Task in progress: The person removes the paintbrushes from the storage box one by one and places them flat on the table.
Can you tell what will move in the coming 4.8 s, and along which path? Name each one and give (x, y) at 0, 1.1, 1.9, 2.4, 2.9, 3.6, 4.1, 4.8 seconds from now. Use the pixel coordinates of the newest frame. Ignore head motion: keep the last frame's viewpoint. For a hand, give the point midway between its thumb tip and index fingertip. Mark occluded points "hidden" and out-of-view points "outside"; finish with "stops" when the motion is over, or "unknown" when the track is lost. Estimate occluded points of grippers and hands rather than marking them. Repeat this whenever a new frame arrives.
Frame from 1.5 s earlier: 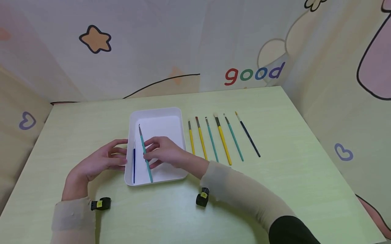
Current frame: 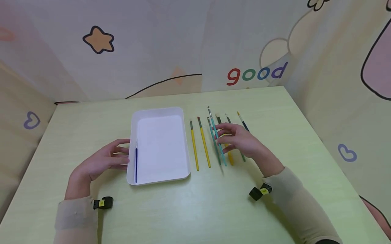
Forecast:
teal paintbrush: (218, 136) (255, 132) (260, 133) stops
right hand: (216, 134) (251, 129) (257, 131) (256, 131) (247, 125) (209, 126) (191, 130) (166, 142)

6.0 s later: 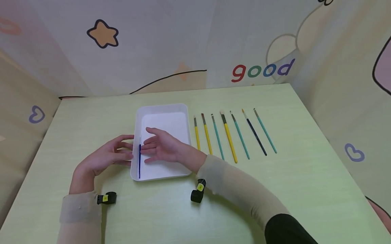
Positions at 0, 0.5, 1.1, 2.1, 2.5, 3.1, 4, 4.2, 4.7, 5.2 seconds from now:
short blue paintbrush: (140, 157) (140, 157) (140, 159) (139, 157) (138, 158) (134, 162) (136, 157) (140, 153) (149, 147) (166, 145)
right hand: (150, 136) (149, 138) (146, 147) (147, 143) (144, 144) (144, 153) (141, 146) (144, 143) (153, 136) (166, 133)

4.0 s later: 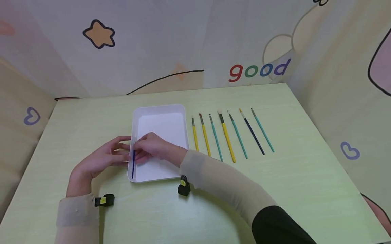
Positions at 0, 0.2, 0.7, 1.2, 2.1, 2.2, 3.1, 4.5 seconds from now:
short blue paintbrush: (134, 158) (138, 154) (147, 147) (164, 145) (207, 137) (212, 135) (250, 127) (271, 129)
right hand: (139, 147) (141, 143) (150, 136) (164, 134) (203, 125) (209, 123) (244, 118) (264, 121)

